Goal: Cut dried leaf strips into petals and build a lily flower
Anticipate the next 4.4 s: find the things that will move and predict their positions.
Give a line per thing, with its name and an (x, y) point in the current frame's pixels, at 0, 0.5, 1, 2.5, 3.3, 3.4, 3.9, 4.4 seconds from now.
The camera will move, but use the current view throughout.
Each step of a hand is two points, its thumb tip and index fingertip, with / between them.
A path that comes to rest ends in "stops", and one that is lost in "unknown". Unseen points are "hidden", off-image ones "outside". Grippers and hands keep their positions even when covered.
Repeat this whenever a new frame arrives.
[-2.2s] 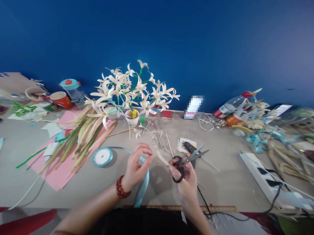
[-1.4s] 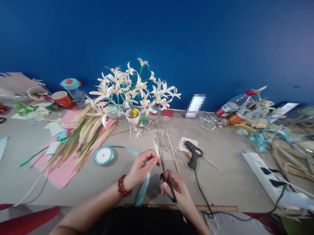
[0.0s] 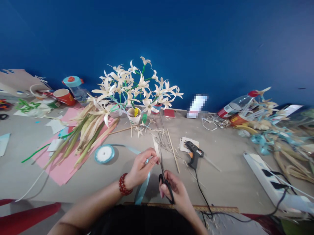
black-handled scissors: (164, 178) (164, 178) (164, 178) (168, 172) (172, 159) (174, 159) (173, 161) (162, 173)
pale dried leaf petal strip: (156, 148) (159, 149) (159, 149) (157, 157) (159, 161) (160, 159) (160, 160) (156, 155)
left hand: (157, 157)/(158, 165) (159, 158)/(158, 166) (159, 158)/(159, 166) (159, 159)/(154, 165) (163, 164)/(159, 163) (162, 162)/(159, 161) (161, 160)/(157, 163) (157, 155)/(155, 159)
right hand: (160, 184)/(165, 185) (161, 183)/(166, 185) (162, 182)/(167, 185) (166, 176)/(173, 181) (160, 167)/(167, 162) (161, 166)/(167, 161) (159, 167)/(165, 161) (158, 178)/(162, 180)

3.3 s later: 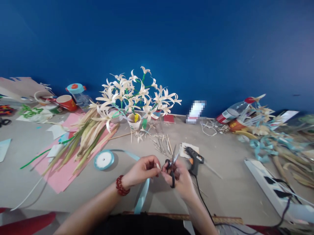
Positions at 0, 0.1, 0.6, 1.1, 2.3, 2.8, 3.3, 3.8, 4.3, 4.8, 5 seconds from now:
black-handled scissors: (172, 166) (173, 166) (172, 167) (162, 180) (161, 182) (162, 183) (162, 183) (164, 184) (175, 168) (178, 169) (176, 173)
pale dried leaf petal strip: (159, 167) (160, 166) (159, 167) (156, 161) (156, 164) (156, 163) (156, 164) (156, 165) (160, 165) (162, 169) (158, 159)
left hand: (162, 170)/(159, 169) (162, 168)/(158, 168) (161, 166)/(157, 169) (157, 161)/(154, 165) (157, 163)/(153, 168) (157, 164)/(154, 168) (157, 164)/(154, 168) (157, 165)/(154, 168) (159, 165)/(157, 168) (159, 167)/(164, 168) (156, 159)/(158, 161)
right hand: (160, 174)/(167, 168) (161, 173)/(167, 167) (159, 173)/(165, 168) (158, 186)/(162, 187) (158, 187)/(164, 192) (159, 187)/(164, 192) (159, 188)/(164, 193) (161, 189)/(169, 194) (162, 172)/(166, 168) (166, 170)/(168, 168) (169, 176)/(174, 180)

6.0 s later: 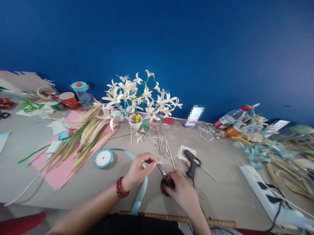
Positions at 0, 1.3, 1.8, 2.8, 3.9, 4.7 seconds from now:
pale dried leaf petal strip: (159, 163) (165, 166) (158, 167) (160, 166) (169, 165) (160, 167)
left hand: (156, 162)/(156, 166) (150, 157)/(151, 161) (154, 165)/(153, 170) (157, 168)/(158, 171) (151, 160)/(153, 165) (157, 168)/(157, 174)
right hand: (169, 184)/(169, 184) (168, 168)/(167, 170) (163, 169)/(162, 171) (163, 170)/(162, 172) (171, 168)/(171, 169) (163, 168)/(162, 170)

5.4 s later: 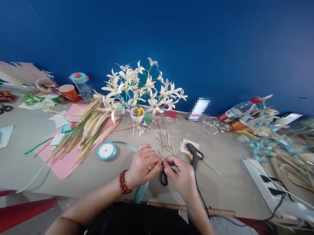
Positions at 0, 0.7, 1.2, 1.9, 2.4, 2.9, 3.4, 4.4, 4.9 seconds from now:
pale dried leaf petal strip: (162, 160) (162, 159) (161, 158) (161, 158) (165, 160) (165, 166) (164, 170) (163, 169) (162, 165)
left hand: (160, 162)/(159, 168) (157, 160)/(156, 166) (158, 159)/(157, 166) (157, 159)/(157, 165) (157, 161)/(162, 160) (161, 161)/(160, 167) (161, 163)/(159, 168) (159, 162)/(158, 167) (157, 159)/(155, 165)
right hand: (165, 162)/(164, 166) (169, 160)/(166, 162) (162, 160)/(161, 164) (163, 159)/(161, 163) (172, 161)/(168, 166) (169, 167)/(166, 170) (168, 168)/(169, 171) (171, 167)/(170, 171) (171, 167)/(169, 169)

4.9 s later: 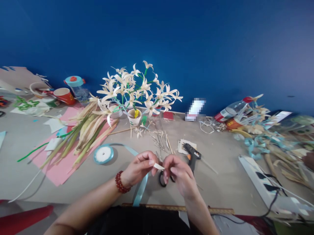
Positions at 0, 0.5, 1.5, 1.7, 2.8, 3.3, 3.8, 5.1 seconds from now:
pale dried leaf petal strip: (159, 166) (155, 164) (158, 166) (158, 169) (158, 165) (157, 162) (155, 158) hidden
left hand: (154, 160)/(153, 166) (151, 157)/(150, 165) (154, 163)/(156, 167) (158, 168)/(155, 171) (155, 162)/(154, 165) (154, 161)/(151, 164) (152, 155)/(150, 159) (153, 153)/(155, 154)
right hand: (168, 168)/(167, 170) (171, 164)/(172, 168) (161, 164)/(162, 170) (157, 168)/(161, 173) (161, 163)/(162, 167) (174, 159)/(175, 163) (161, 157)/(162, 158) (162, 130)/(160, 131)

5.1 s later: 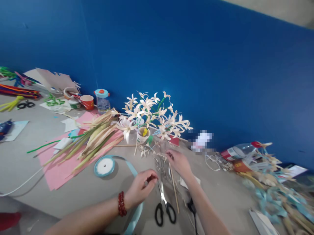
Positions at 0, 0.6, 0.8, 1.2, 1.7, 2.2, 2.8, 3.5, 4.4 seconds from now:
left hand: (156, 178)/(158, 181) (157, 187)/(160, 190) (158, 187)/(160, 190) (157, 187)/(160, 190) (157, 187)/(160, 190) (136, 158)/(142, 161) (113, 181)/(117, 182) (124, 176)/(125, 178) (129, 184)/(129, 188)
right hand: (167, 155)/(165, 155) (158, 155)/(157, 156) (159, 156)/(157, 157) (156, 155)/(154, 155) (161, 158)/(160, 158) (166, 195)/(165, 199) (171, 212)/(169, 212) (204, 208)/(201, 206) (169, 171)/(170, 174)

